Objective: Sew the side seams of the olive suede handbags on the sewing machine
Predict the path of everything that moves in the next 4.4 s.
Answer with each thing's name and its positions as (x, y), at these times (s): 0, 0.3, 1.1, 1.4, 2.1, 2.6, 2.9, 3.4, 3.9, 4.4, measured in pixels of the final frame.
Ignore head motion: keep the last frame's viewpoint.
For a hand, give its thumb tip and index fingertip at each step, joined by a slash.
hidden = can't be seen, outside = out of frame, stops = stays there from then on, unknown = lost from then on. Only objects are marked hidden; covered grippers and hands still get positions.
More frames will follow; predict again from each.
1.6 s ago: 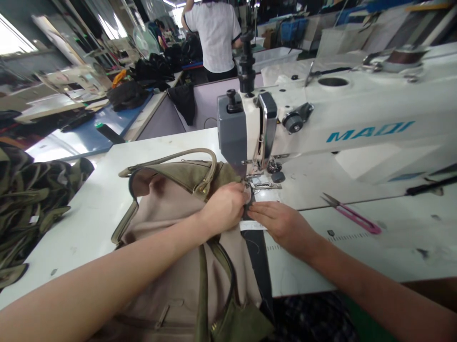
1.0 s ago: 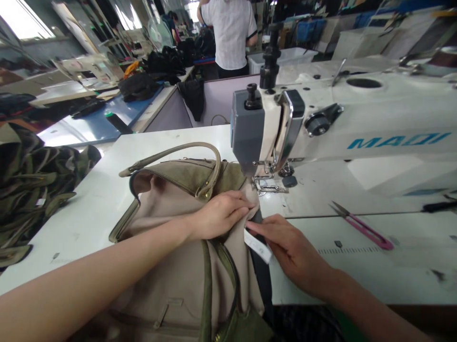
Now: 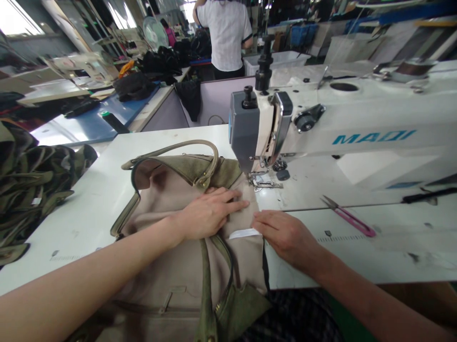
olive suede handbag with beige lining: (187, 247) (187, 248) (187, 232) (186, 217) (179, 227) (181, 223) (180, 221) (183, 216) (188, 198) (190, 196)
left hand: (224, 215)/(248, 204) (227, 216)/(249, 207) (220, 197)/(246, 191) (223, 187)/(243, 183) (207, 318)/(236, 258) (213, 314)/(246, 273) (242, 230)/(255, 212) (242, 219)/(251, 201) (243, 207)/(248, 194) (225, 238)/(247, 227)
right hand: (262, 228)/(251, 230) (256, 233)/(245, 232) (258, 213)/(246, 212) (256, 207)/(246, 204) (261, 254)/(249, 254) (257, 286)/(243, 283) (261, 289)/(244, 284) (275, 271)/(254, 270) (268, 239)/(253, 238) (270, 243)/(249, 237)

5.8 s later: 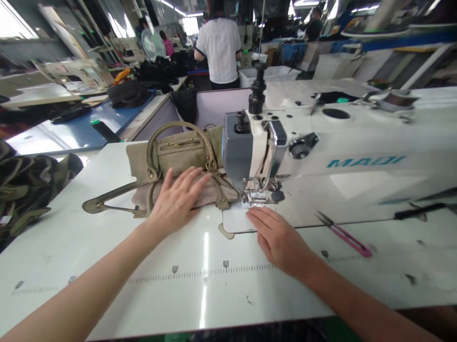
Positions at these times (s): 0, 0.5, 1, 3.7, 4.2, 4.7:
olive suede handbag with beige lining: (177, 171) (106, 241) (131, 251) (95, 306) (98, 314) hidden
left hand: (197, 202)/(207, 180) (185, 271)/(178, 267) outside/(121, 308) outside/(126, 304) unknown

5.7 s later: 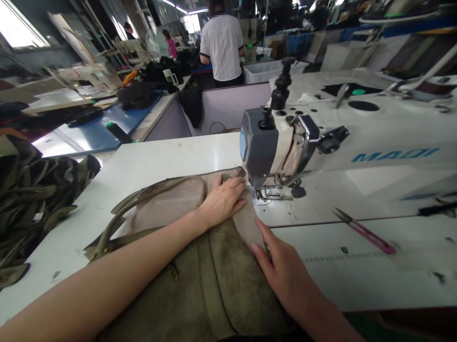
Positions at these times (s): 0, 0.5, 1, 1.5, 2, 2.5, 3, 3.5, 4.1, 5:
olive suede handbag with beige lining: (193, 261) (198, 258) (196, 245) (198, 255) (194, 256) (195, 247) (195, 244) (193, 250) stops
left hand: (245, 200)/(247, 192) (253, 215)/(257, 194) (249, 206)/(253, 197) (248, 233)/(256, 240) (260, 220)/(258, 225) (264, 217)/(255, 222) (252, 213)/(254, 214) (261, 227)/(260, 217) (246, 219)/(260, 210) (243, 224)/(264, 212)
right hand: (257, 244)/(253, 219) (269, 233)/(263, 215) (268, 229)/(263, 208) (281, 257)/(266, 242) (284, 245)/(270, 232) (274, 233)/(262, 232) (264, 227)/(261, 233) (270, 230)/(261, 234) (273, 231)/(263, 240) (274, 235)/(266, 218)

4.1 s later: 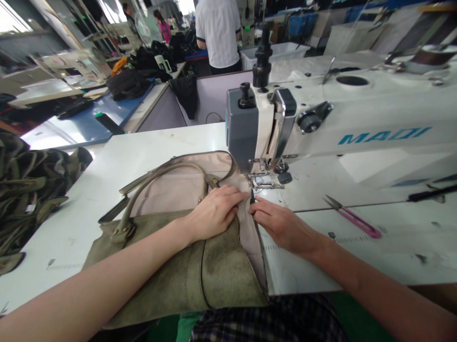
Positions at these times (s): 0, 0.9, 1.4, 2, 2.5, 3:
olive suede handbag with beige lining: (182, 239) (183, 236) (181, 240) (185, 241) (187, 230) (188, 212)
left hand: (235, 207)/(250, 198) (232, 212)/(254, 201) (241, 216)/(256, 204) (242, 217)/(255, 208) (248, 212)/(255, 203) (251, 215)/(255, 205)
right hand: (261, 219)/(251, 227) (261, 221)/(255, 206) (268, 233)/(257, 216) (267, 245)/(250, 245) (269, 237)/(249, 228) (267, 241)/(244, 225)

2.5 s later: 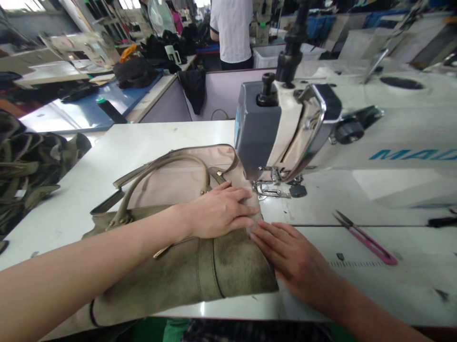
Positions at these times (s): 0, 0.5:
olive suede handbag with beige lining: (182, 236) (185, 215)

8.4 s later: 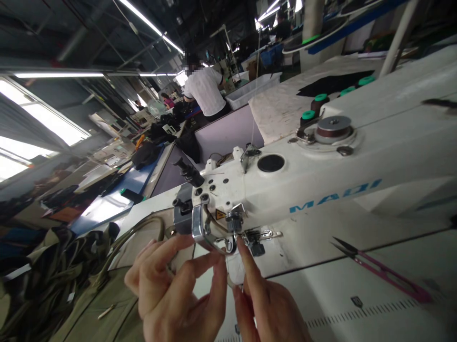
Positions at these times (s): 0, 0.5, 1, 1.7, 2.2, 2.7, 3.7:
thin sewing thread: (228, 258) (228, 256) (231, 257) (230, 249) (229, 256) (227, 262) (215, 256)
left hand: (210, 252)/(214, 259) (213, 250)/(217, 253) (213, 251)/(218, 255) (212, 244)/(216, 249) (218, 280)/(224, 285) (216, 282)/(220, 289) (190, 268)/(187, 273)
right hand: (240, 290)/(240, 242) (242, 273)/(229, 256) (244, 270)/(241, 281) (247, 257)/(243, 254) (235, 245)/(235, 243) (237, 246)/(240, 249) (240, 256)/(234, 256)

